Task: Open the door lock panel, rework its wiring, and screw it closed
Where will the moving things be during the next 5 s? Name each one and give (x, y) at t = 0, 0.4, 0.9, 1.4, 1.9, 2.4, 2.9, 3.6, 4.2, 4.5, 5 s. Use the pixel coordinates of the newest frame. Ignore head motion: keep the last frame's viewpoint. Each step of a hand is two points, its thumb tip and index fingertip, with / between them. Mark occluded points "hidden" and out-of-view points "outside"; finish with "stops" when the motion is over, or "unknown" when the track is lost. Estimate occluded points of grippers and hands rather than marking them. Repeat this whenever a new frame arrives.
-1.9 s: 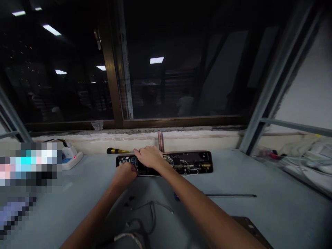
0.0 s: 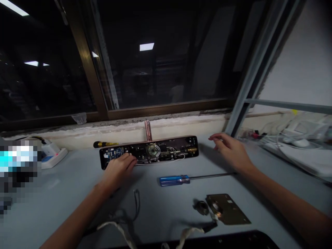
thin white wire: (139, 163) (145, 163) (141, 162) (143, 162) stops
left hand: (135, 161)/(135, 163) (143, 159)/(141, 161) (140, 159)/(138, 161) (141, 159)/(140, 160) (138, 160)/(138, 163) (138, 159)/(139, 162) (140, 158)/(140, 162) (139, 158)/(143, 159) (140, 160)/(142, 162) (140, 158)/(143, 160) (140, 159)/(140, 162)
right hand: (213, 139)/(209, 140) (211, 143)/(206, 144) (211, 142)/(206, 143) (210, 143)/(204, 143) (210, 144)/(204, 143) (210, 144)/(204, 144) stops

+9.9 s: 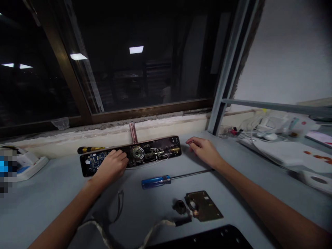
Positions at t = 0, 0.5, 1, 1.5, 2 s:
right hand: (190, 144)/(186, 145) (188, 144)/(184, 145) (188, 143)/(184, 145) (190, 136)/(186, 136) (105, 143)/(115, 147)

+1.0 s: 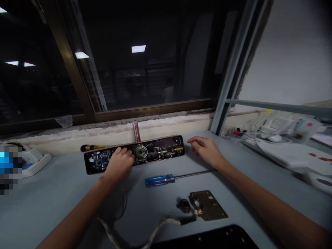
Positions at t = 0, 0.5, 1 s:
right hand: (192, 143)/(188, 144) (195, 135)/(189, 135) (109, 141)/(118, 145)

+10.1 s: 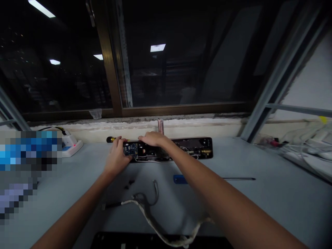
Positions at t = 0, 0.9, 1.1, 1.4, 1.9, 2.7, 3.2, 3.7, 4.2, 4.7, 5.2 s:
short gray connector cable: (156, 196) (153, 180) (143, 167) (130, 151) (132, 156) (142, 151) stops
left hand: (127, 154)/(127, 141) (151, 180)/(154, 184) (145, 168)/(147, 172) (134, 150)/(132, 156) (134, 153)/(134, 158) (143, 150)/(141, 152) (143, 149)/(141, 152) (143, 149)/(142, 152) (144, 149)/(141, 148) (143, 148)/(141, 146) (142, 150)/(142, 151)
right hand: (143, 140)/(144, 137) (217, 136)/(212, 139) (225, 134)/(220, 137) (221, 138)/(217, 141) (219, 141)/(215, 143) (221, 141)/(214, 144) stops

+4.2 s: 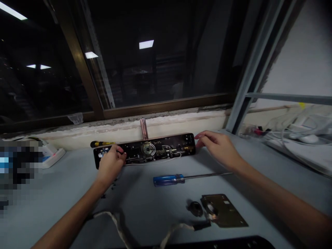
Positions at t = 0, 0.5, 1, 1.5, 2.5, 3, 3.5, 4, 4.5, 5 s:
short gray connector cable: (123, 155) (121, 153) (122, 154) (123, 154) hidden hidden (120, 163) stops
left hand: (124, 153)/(122, 152) (123, 153)/(121, 151) (122, 155)/(123, 155) (121, 154)/(122, 154) (122, 151)/(118, 141) (123, 152)/(120, 143) (97, 155)/(100, 152) (104, 164)/(103, 164) (107, 158)/(108, 158) (107, 156)/(111, 154)
right hand: (201, 137)/(195, 140) (201, 138)/(195, 141) (201, 138)/(195, 141) (201, 137)/(195, 141) (194, 137)/(191, 131) (186, 141)/(185, 133) (189, 142)/(186, 136) (188, 144)/(185, 139) stops

